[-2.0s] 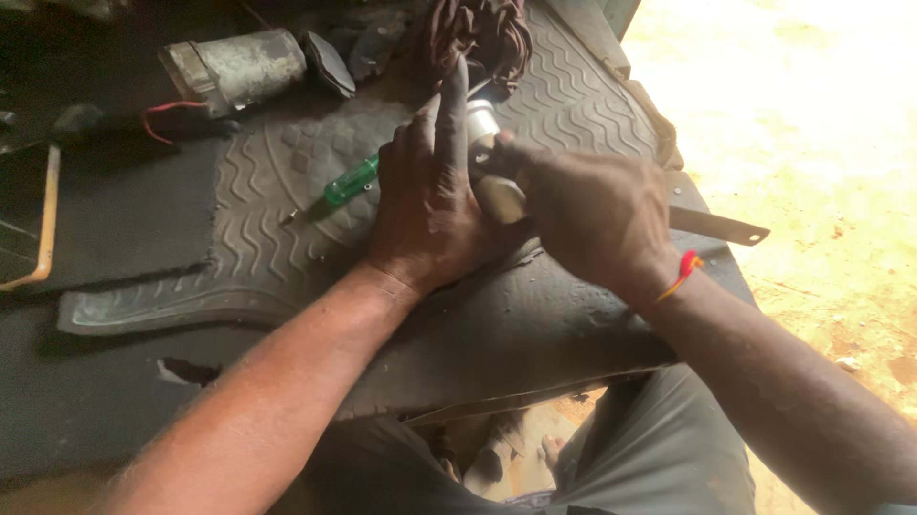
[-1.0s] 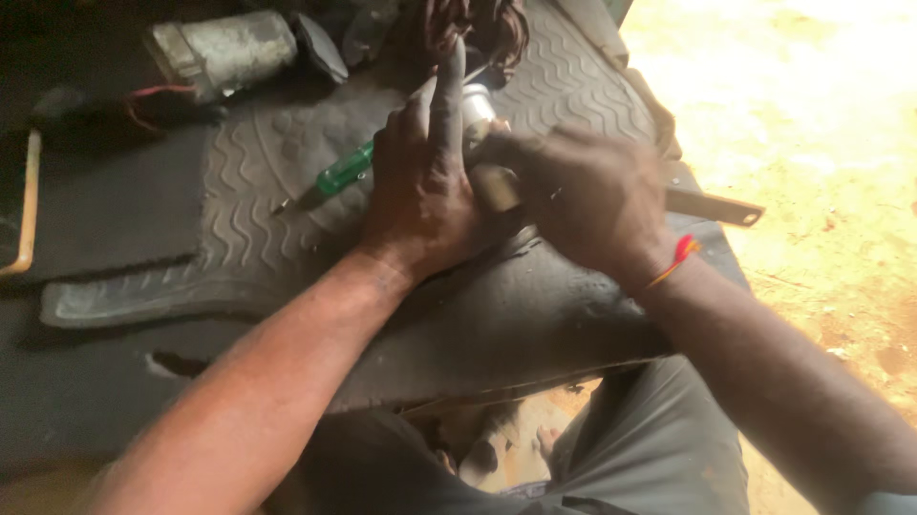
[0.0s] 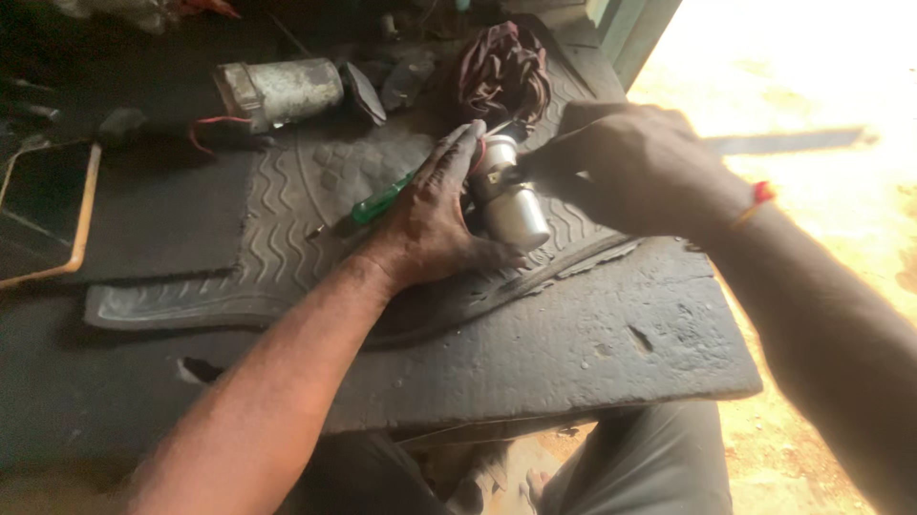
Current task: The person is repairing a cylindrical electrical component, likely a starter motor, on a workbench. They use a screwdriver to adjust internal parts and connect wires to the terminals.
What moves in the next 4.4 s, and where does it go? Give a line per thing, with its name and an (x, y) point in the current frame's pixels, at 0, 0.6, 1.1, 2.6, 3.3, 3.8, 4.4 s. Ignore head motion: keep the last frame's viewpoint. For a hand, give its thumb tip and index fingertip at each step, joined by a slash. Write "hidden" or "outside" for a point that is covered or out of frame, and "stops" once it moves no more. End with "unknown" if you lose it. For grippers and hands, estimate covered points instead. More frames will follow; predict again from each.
long hacksaw blade: (688, 147) (687, 143) (698, 232) (638, 196) (637, 185) (638, 184) (629, 184)
small ceramic resistor block with metal tabs: hidden hidden hidden (456, 179) (477, 181) (466, 191) (475, 189)
left hand: (521, 271)/(468, 119) (519, 268)/(471, 123) (520, 257)/(468, 121) (445, 185)/(458, 174) (480, 197)/(489, 170) (482, 203)/(478, 169) (482, 216)/(487, 177)
right hand: (545, 174)/(521, 170) (537, 173)/(512, 174) (578, 198)/(568, 176) (537, 158)/(530, 147) (523, 190)/(513, 168) (551, 158)/(554, 143) (528, 184)/(524, 183)

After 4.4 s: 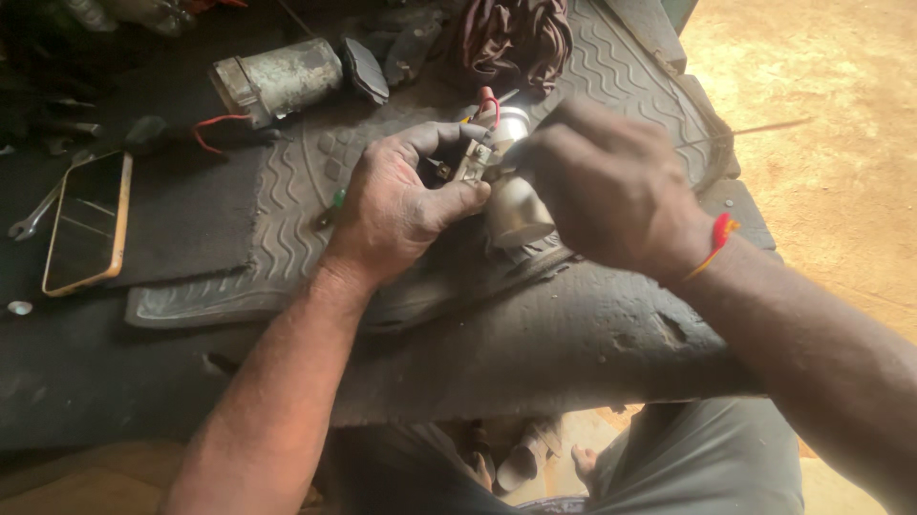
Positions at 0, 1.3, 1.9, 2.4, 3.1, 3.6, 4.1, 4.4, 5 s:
silver cylindrical ignition coil with brown cap: (513, 176) (510, 184) (499, 199) (489, 186) (494, 189) (497, 183) (498, 172) (488, 176) (495, 171)
long hacksaw blade: (652, 145) (641, 154) (619, 149) (618, 153) (612, 148) (614, 146) (614, 146) (607, 158) (651, 130)
small ceramic resistor block with metal tabs: (473, 163) (479, 151) (457, 155) (458, 148) (459, 142) (456, 142) (442, 150) (437, 146) (427, 152)
left hand: (481, 194)/(487, 148) (485, 169)/(499, 138) (482, 172)/(483, 146) (477, 173)/(473, 145) (475, 161)/(480, 148) (449, 145)/(462, 136) (420, 117)/(456, 100) (410, 110)/(443, 86) (404, 111)/(434, 93)
right hand: (526, 155)/(520, 154) (529, 148)/(526, 145) (535, 160)/(516, 162) (526, 159)/(506, 159) (533, 156)/(505, 151) (542, 142)/(521, 126) (508, 131)/(508, 118) (494, 149)/(474, 128) (555, 90)/(544, 76)

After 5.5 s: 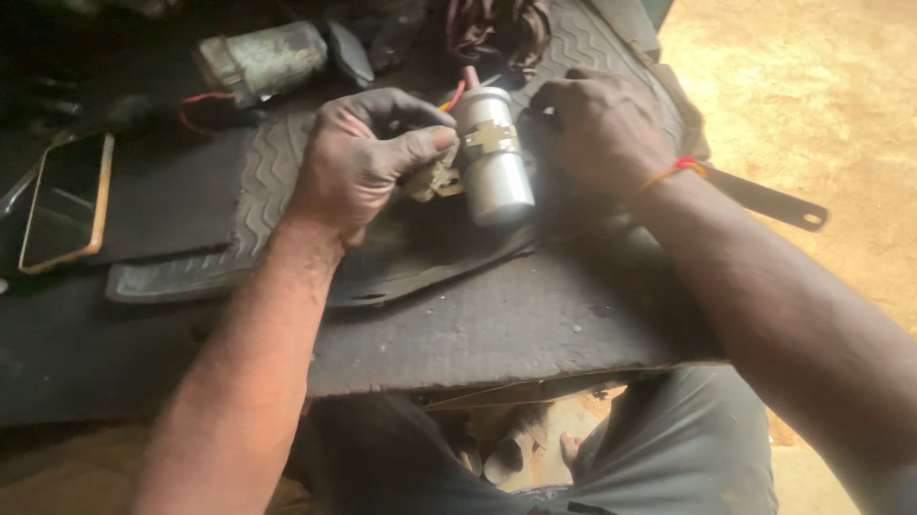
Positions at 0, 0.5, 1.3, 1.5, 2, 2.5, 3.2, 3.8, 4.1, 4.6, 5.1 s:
silver cylindrical ignition coil with brown cap: (493, 152) (500, 150) (499, 160) (503, 165) (502, 160) (482, 171) (487, 168) (484, 154) (481, 98) stops
small ceramic resistor block with metal tabs: (434, 169) (475, 123) (484, 135) (484, 138) (491, 123) (491, 133) (493, 135) (491, 132) (487, 122) (471, 156) (472, 152)
left hand: (446, 136)/(447, 131) (489, 78)/(480, 71) (509, 99)/(507, 72) (511, 104)/(495, 40) (513, 82)/(487, 47) (459, 153)/(468, 121) (467, 149)/(455, 147) (468, 133)/(467, 131) (465, 115)/(460, 100) (452, 140)/(456, 120) (448, 141)/(458, 115)
right hand: (526, 118)/(545, 110) (525, 120)/(534, 107) (538, 112)/(528, 91) (533, 141)/(524, 109) (517, 125)/(514, 111) (512, 139)/(515, 125) (516, 138)/(517, 134) (514, 138)/(509, 146) (510, 116)/(520, 111) (494, 148)/(502, 134) (491, 147)/(501, 131)

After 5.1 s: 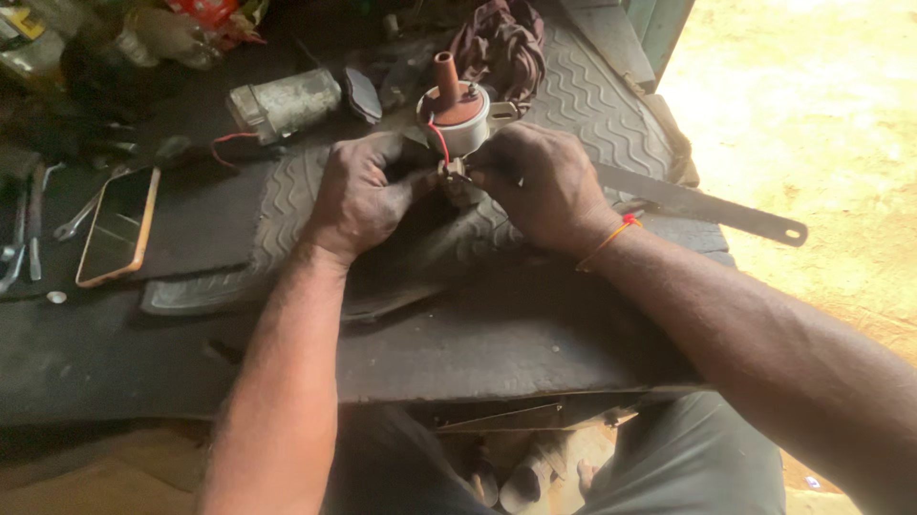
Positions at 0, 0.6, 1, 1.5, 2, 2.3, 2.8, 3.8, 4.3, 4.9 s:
small ceramic resistor block with metal tabs: (457, 182) (458, 182) (456, 184) (457, 181) (455, 180) (453, 178) (452, 188) (441, 209) (438, 219) (443, 212)
left hand: (434, 173)/(441, 150) (433, 170)/(443, 152) (430, 171)/(443, 145) (438, 173)/(446, 153) (432, 172)/(443, 154) (430, 171)/(436, 151) (433, 181)/(430, 159) (425, 202)/(439, 139) (432, 221)/(449, 154) (438, 221)/(443, 156)
right hand: (476, 177)/(486, 162) (496, 183)/(484, 170) (479, 183)/(486, 167) (476, 171)/(486, 157) (476, 171)/(483, 158) (473, 168)/(484, 156) (467, 176)/(481, 163) (451, 202)/(473, 169) (468, 210)/(470, 171) (445, 246)/(467, 211)

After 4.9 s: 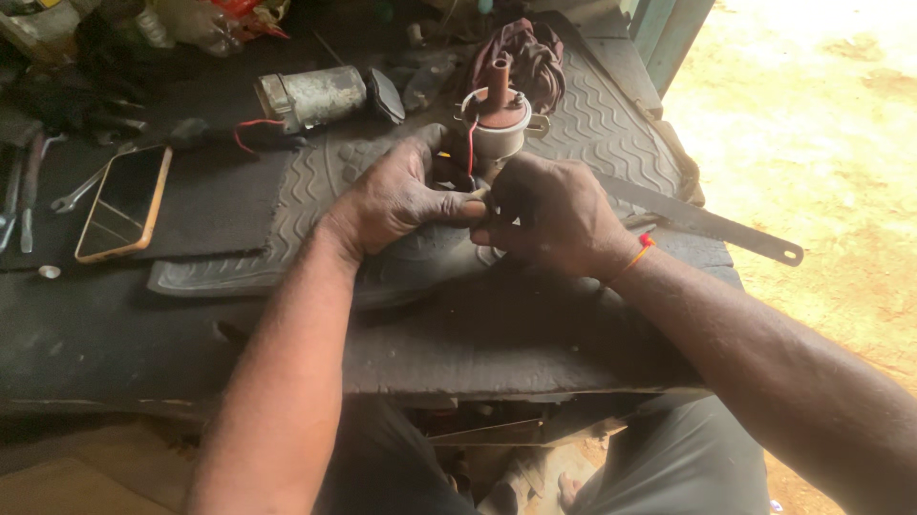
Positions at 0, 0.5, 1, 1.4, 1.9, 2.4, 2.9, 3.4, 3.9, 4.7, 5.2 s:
small ceramic resistor block with metal tabs: (484, 205) (478, 214) (472, 223) (471, 219) (481, 222) (479, 215) (486, 210) (484, 196) (488, 183) (477, 176) (472, 174)
left hand: (482, 211)/(487, 151) (476, 216)/(492, 199) (460, 209)/(483, 191) (462, 203)/(482, 180) (468, 198)/(466, 181) (485, 194)/(468, 184) (484, 224)/(479, 179) (488, 207)/(490, 176) (493, 194)/(492, 162) (482, 186)/(472, 162) (476, 188)/(472, 154)
right hand: (483, 238)/(507, 205) (469, 229)/(493, 212) (488, 238)/(493, 219) (479, 242)/(494, 203) (511, 218)/(492, 183) (487, 210)/(493, 196) (507, 202)/(495, 185) (549, 150)/(559, 133) (535, 187)/(538, 126) (530, 191)/(529, 121) (552, 158)/(568, 110)

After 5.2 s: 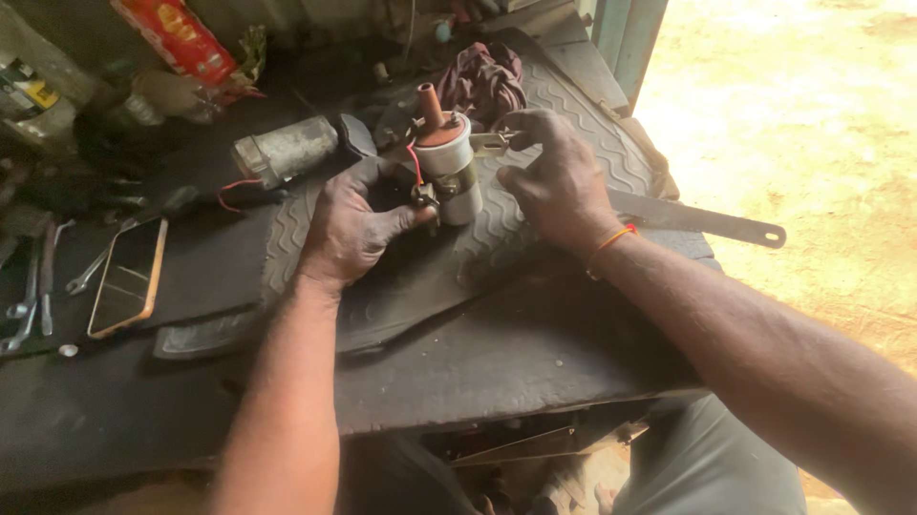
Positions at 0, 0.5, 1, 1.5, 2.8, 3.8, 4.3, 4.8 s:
small ceramic resistor block with metal tabs: (426, 203) (411, 187) (416, 169) (417, 176) hidden hidden hidden hidden
left hand: (432, 216)/(423, 183) (413, 199)/(410, 176) (429, 178)/(410, 149) (444, 189)/(417, 153) (435, 191)/(390, 139) (433, 196)/(408, 173) (427, 194)/(405, 172) (430, 193)/(405, 163)
right hand: (506, 173)/(514, 123) (499, 181)/(504, 153) (498, 180)/(511, 171) (496, 183)/(511, 176) (491, 186)/(501, 176) (448, 133)/(437, 113) (446, 132)/(445, 115) (438, 126)/(460, 123)

